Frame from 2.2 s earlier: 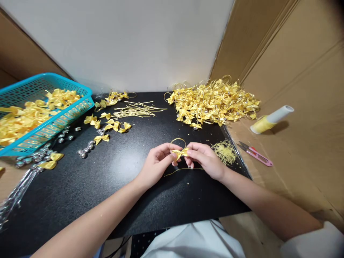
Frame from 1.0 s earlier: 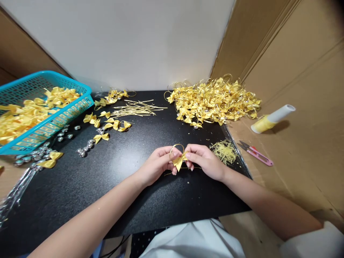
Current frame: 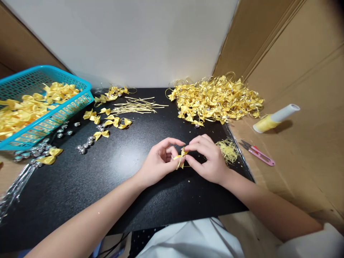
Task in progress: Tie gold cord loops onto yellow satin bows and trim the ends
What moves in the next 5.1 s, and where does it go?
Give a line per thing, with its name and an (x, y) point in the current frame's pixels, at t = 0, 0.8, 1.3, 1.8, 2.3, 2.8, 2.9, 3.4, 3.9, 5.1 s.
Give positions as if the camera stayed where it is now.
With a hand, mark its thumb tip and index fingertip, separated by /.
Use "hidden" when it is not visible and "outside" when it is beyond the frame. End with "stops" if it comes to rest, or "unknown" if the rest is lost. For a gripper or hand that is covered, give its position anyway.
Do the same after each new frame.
yellow satin bow with gold loop: (181, 157) (182, 158) (182, 159) (182, 158) (182, 158) (162, 134) (157, 131) (143, 122) hidden hidden
left hand: (187, 160)/(184, 147) (188, 163)/(178, 154) (189, 166)/(176, 156) (181, 152)/(179, 153) (181, 153)/(181, 156) (157, 133)/(157, 132) (152, 131)/(153, 130) (137, 123)/(141, 121) (119, 101)/(113, 97) (114, 124)/(112, 113)
right hand: (186, 155)/(184, 154) (188, 155)/(188, 158) (186, 157)/(183, 157) (187, 159)/(188, 157) (187, 156)/(189, 159) (196, 145)/(195, 143) (194, 145)/(194, 145) (183, 159)/(183, 158) (180, 168)/(180, 166) (179, 168)/(178, 168)

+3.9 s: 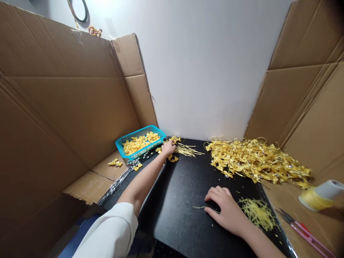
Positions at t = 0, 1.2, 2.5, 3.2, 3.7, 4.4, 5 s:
yellow satin bow: (118, 164) (118, 164) (118, 164) (118, 164) (118, 164) (120, 165) (147, 170)
left hand: (176, 144)/(173, 141) (170, 157)/(170, 150) (170, 168)/(165, 157) (169, 166)/(166, 157) (164, 168)/(162, 156) (117, 168)/(118, 164) unknown
right hand: (207, 207)/(208, 205) (206, 206)/(206, 207) (206, 207)/(206, 207) (192, 193)/(190, 187) (163, 169)/(163, 164) (217, 197)/(211, 184) (207, 198)/(201, 189)

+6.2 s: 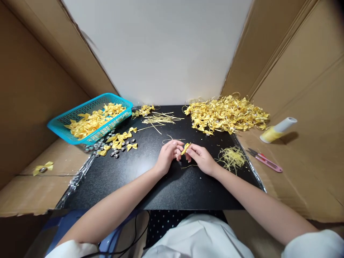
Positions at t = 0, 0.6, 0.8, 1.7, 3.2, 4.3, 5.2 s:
yellow satin bow: (185, 148) (188, 149) (187, 152) (214, 201) (157, 150) (157, 150) (160, 149)
long gold cord: (189, 166) (189, 166) (189, 166) (189, 166) (189, 166) (192, 141) (183, 146)
left hand: (179, 142)/(183, 146) (187, 148)/(184, 146) (185, 148)/(187, 145) (217, 206)/(210, 208) (187, 146)/(177, 159) (184, 138)/(185, 141) (160, 152)/(153, 155)
right hand: (186, 149)/(186, 156) (189, 150)/(191, 158) (190, 152)/(191, 159) (213, 202)/(214, 210) (189, 139)/(190, 143) (203, 143)/(200, 144) (272, 157)/(270, 156)

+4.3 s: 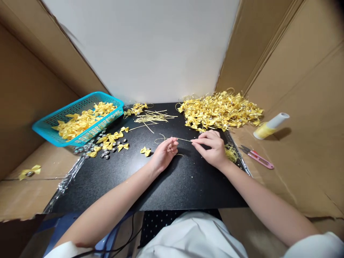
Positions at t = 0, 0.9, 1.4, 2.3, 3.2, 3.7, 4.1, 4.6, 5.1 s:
yellow satin bow: (146, 151) (150, 149) (228, 160) (264, 154) (266, 154) (258, 153) (231, 147) (204, 143) (183, 137)
pink thread snips: (258, 158) (255, 156) (256, 153) (271, 169) (271, 170) (274, 161) (278, 160) stops
long gold cord: (183, 140) (175, 145) stops
left hand: (174, 137)/(176, 141) (151, 153)/(144, 155) (224, 164)/(225, 160) (246, 156)/(249, 160) (248, 156)/(253, 160) (243, 154)/(246, 158) (223, 150)/(218, 150) (202, 149)/(199, 147) (185, 140)/(184, 137)
right hand: (193, 141)/(191, 143) (263, 154)/(261, 154) (261, 155)/(260, 156) (277, 167)/(269, 176) (276, 166)/(271, 178) (282, 163)/(271, 166) (276, 160)/(280, 158) (200, 151)/(205, 156) (198, 151)/(201, 155)

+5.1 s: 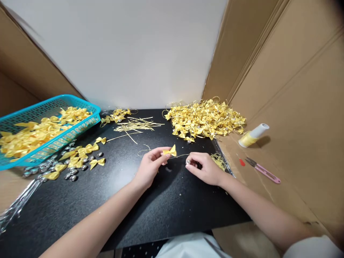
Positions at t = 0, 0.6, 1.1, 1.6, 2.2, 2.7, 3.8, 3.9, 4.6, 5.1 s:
yellow satin bow: (170, 151) (181, 162) (182, 162) (182, 172) (184, 174) (186, 172) (184, 171) (184, 171) (183, 165) (184, 167)
small silver bell: (188, 164) hidden hidden hidden (180, 162) stops
left hand: (172, 154)/(172, 150) (181, 165)/(179, 164) (182, 164)/(178, 164) (181, 168)/(182, 171) (184, 170)/(184, 171) (182, 170)/(183, 173) (183, 172)/(183, 175) (183, 171)/(184, 175) (184, 167)/(181, 164) (187, 170)/(179, 172)
right hand: (187, 166)/(190, 170) (188, 161)/(184, 156) (189, 162)/(188, 167) (207, 159)/(212, 161) (189, 170)/(191, 172) (190, 171)/(194, 170) (187, 168)/(190, 171) (187, 168)/(190, 171) (196, 160)/(199, 163) (187, 168)/(192, 171)

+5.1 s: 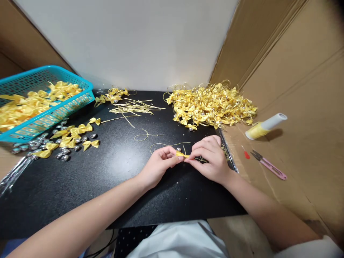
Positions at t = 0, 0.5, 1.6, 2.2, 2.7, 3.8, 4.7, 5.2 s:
yellow satin bow: (183, 156) (182, 155) (180, 149) (185, 160) (194, 185) (177, 155) (173, 145) (169, 140)
long gold cord: (169, 145) (169, 145) (169, 145) (169, 145) (169, 145) (176, 140) (181, 157) (179, 155)
left hand: (185, 158)/(177, 160) (186, 161)/(180, 162) (181, 152)/(173, 155) (185, 164)/(183, 166) (188, 190)/(190, 192) (172, 160)/(172, 161) (173, 150)/(168, 149) (171, 146)/(166, 145)
right hand: (186, 157)/(191, 160) (185, 157)/(189, 159) (214, 152)/(216, 154) (189, 153)/(194, 157) (177, 154)/(178, 154) (178, 129)/(179, 135) (177, 143)/(175, 136) (178, 145)/(177, 140)

